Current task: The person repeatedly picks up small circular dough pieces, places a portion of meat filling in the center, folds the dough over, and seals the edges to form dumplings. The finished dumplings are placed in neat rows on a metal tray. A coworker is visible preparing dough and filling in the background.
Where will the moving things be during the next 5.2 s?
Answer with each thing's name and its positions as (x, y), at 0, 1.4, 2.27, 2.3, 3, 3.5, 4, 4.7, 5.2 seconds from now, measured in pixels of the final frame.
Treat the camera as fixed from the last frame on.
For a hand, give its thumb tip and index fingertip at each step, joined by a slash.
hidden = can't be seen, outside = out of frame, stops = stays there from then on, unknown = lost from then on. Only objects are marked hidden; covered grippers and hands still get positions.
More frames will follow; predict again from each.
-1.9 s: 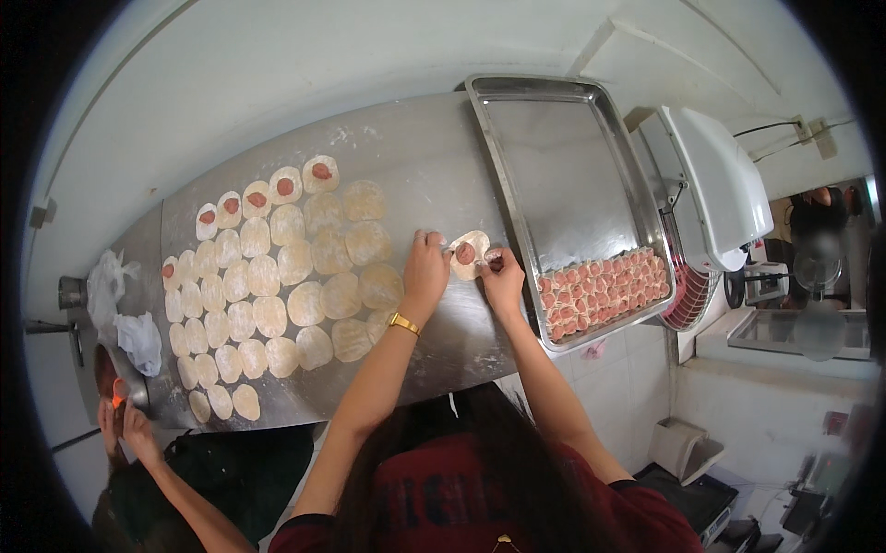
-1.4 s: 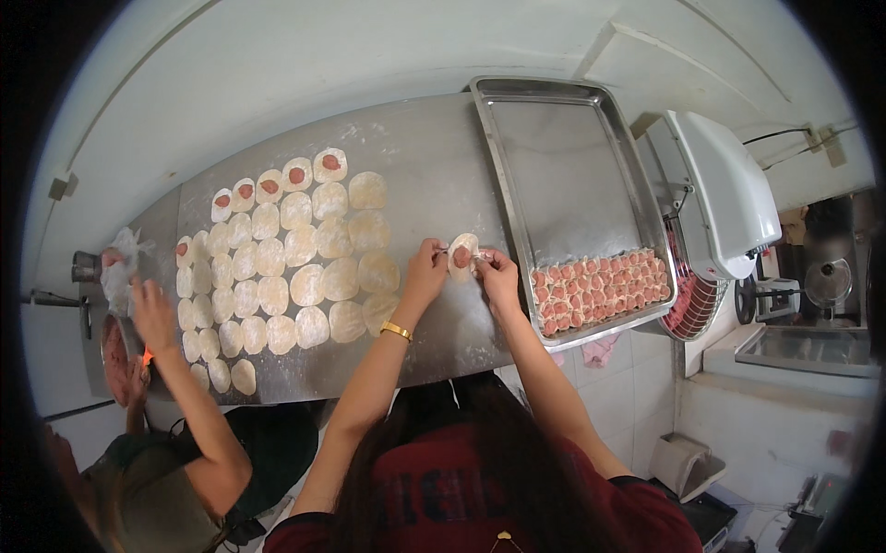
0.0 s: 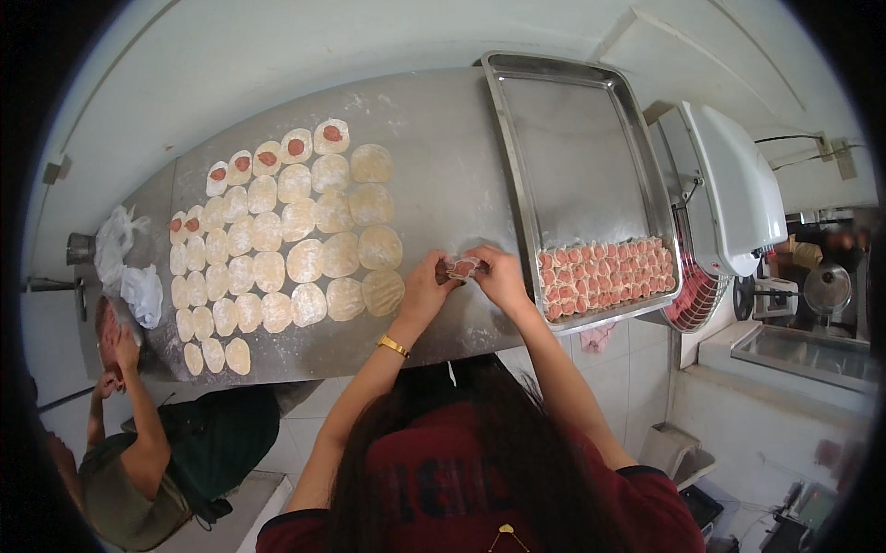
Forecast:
meat-filled dumpling wrapper: (462, 267) (469, 268) (461, 279) (461, 278) (649, 222) (645, 231) (648, 234) hidden hidden
left hand: (458, 279)/(450, 261) (468, 279)/(458, 264) (453, 268)/(465, 265) (454, 267)/(465, 264) (434, 314)/(432, 304) (434, 314)/(430, 303) (435, 314)/(433, 304) (427, 312)/(425, 302) (424, 311)/(421, 301)
right hand: (477, 272)/(469, 253) (480, 278)/(472, 257) (469, 288)/(462, 266) (469, 287)/(463, 265) (653, 225)/(647, 217) (651, 235)/(643, 228) (653, 236)/(650, 233) (637, 226)/(632, 224) (636, 237)/(634, 232)

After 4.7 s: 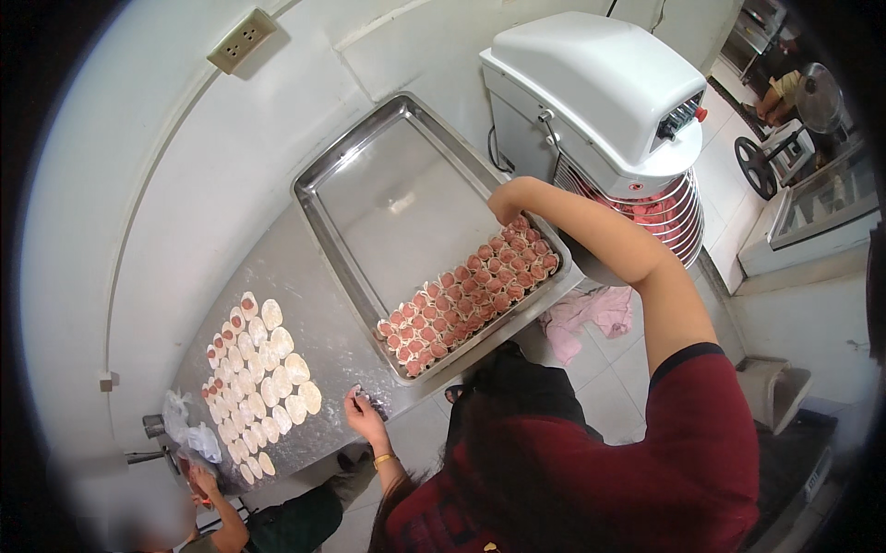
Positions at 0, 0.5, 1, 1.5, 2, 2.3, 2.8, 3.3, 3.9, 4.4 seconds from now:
meat-filled dumpling wrapper: hidden hidden (522, 215) (493, 217) (498, 225) stops
left hand: (358, 396)/(356, 389) (357, 396)/(355, 389) (363, 393)/(360, 386) (394, 452)/(388, 443) (535, 476)/(534, 479) (570, 464)/(566, 465) (563, 449)/(562, 449) (563, 445)/(562, 445) (566, 445)/(566, 447) (570, 447)/(571, 448)
right hand: (506, 218)/(508, 217) (509, 231)/(511, 224) (522, 207)/(510, 201) (483, 213)/(482, 217) (489, 227)/(496, 224) (490, 237)/(495, 231) (491, 229)/(497, 223) (493, 233)/(502, 221) (475, 223)/(477, 225) (469, 228)/(470, 240)

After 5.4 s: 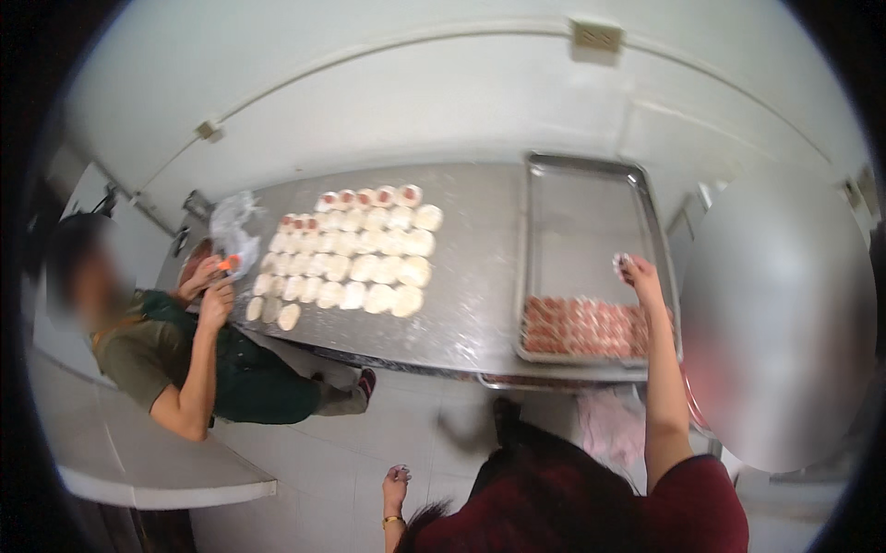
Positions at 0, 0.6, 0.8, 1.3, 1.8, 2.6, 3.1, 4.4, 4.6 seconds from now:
meat-filled dumpling wrapper: (408, 196) (408, 196) (408, 196) (468, 230) (452, 322) (453, 323) (449, 325) (452, 334) (453, 333)
left hand: (402, 472)/(404, 469) (387, 487)/(388, 489) (386, 488)/(387, 491) (352, 393)/(355, 387) (432, 332)/(433, 318) (444, 327)/(446, 314) (449, 331)/(455, 325) (458, 351)/(459, 333) (461, 352)/(459, 337)
right hand: (619, 259)/(611, 258) (425, 215)/(422, 206) (426, 209)/(423, 202) (480, 259)/(483, 247) (472, 355)/(471, 338) (477, 337)/(479, 331) (469, 337)/(472, 326) (473, 351)/(471, 333) (473, 350)/(469, 335)

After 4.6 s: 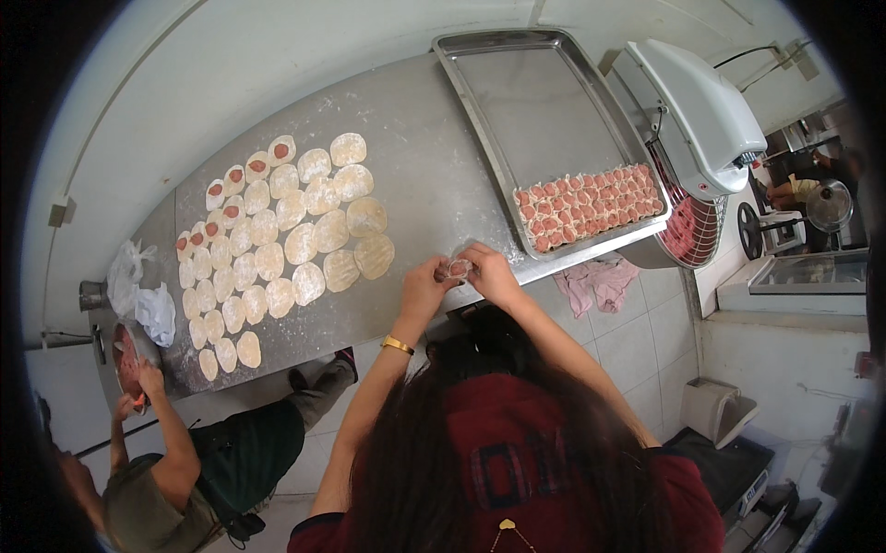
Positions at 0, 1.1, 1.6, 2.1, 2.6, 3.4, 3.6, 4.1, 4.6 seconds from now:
meat-filled dumpling wrapper: (457, 268) (457, 267) (459, 265) (457, 262) (522, 164) (514, 183) stops
left hand: (458, 280)/(447, 264) (458, 277)/(448, 261) (458, 276)/(448, 262) (450, 271)/(444, 259) (434, 295)/(430, 287) (431, 300)/(427, 289) (431, 298)/(426, 289) (430, 298)/(426, 290) (343, 262)/(339, 255)
right hand: (470, 272)/(460, 258) (475, 269)/(462, 256) (477, 269)/(462, 252) (471, 268)/(456, 253) (521, 173)/(516, 158) (517, 191)/(505, 182) (517, 191)/(505, 182) (517, 180)/(504, 177) (527, 172)/(513, 162)

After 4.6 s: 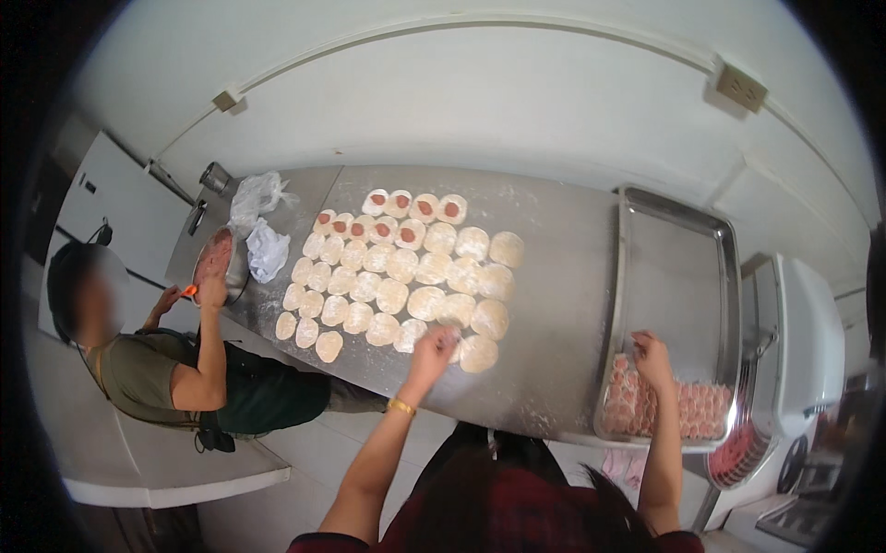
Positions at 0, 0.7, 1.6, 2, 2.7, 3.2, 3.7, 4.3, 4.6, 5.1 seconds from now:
meat-filled dumpling wrapper: (377, 200) (377, 200) (510, 324) (532, 394) (533, 388) (539, 381) (539, 395) stops
left hand: (452, 339)/(451, 331) (371, 214)/(368, 217) (493, 305)/(508, 305) (511, 385)/(517, 380) (522, 398)/(525, 392) (530, 400)/(530, 384) (527, 409)/(526, 394) (526, 412)/(523, 407) (525, 415)/(523, 408) (528, 406)/(526, 400)
right hand: (635, 352)/(630, 337) (616, 416)/(615, 396) (534, 332)/(529, 330) (549, 393)/(547, 389) (550, 398)/(549, 386) (556, 398)/(558, 383) (552, 404)/(555, 384) (549, 401)/(551, 388) (546, 415)/(549, 393) (553, 406)/(556, 389)

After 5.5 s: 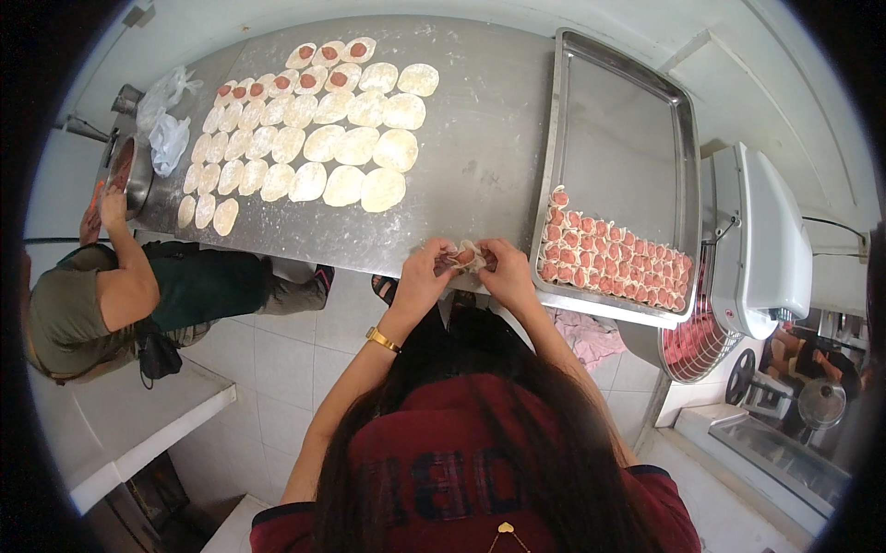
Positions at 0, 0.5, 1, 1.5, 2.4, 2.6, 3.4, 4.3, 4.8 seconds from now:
meat-filled dumpling wrapper: (465, 257) (465, 268) (467, 256) (470, 251) (468, 251) (468, 250) (459, 246) (573, 200) (572, 198)
left hand: (453, 268)/(449, 249) (456, 277)/(458, 255) (465, 269)/(460, 249) (463, 258)/(454, 245) (461, 261)/(457, 245) (459, 257)/(454, 245) (449, 257)/(449, 243) (429, 252)/(426, 244) (428, 250)/(427, 242)
right hand: (485, 265)/(480, 245) (484, 272)/(478, 256) (482, 261)/(473, 247) (488, 257)/(476, 239) (479, 252)/(469, 238) (484, 252)/(474, 240) (474, 255)/(463, 236) (582, 208)/(570, 190) (584, 207)/(566, 192)

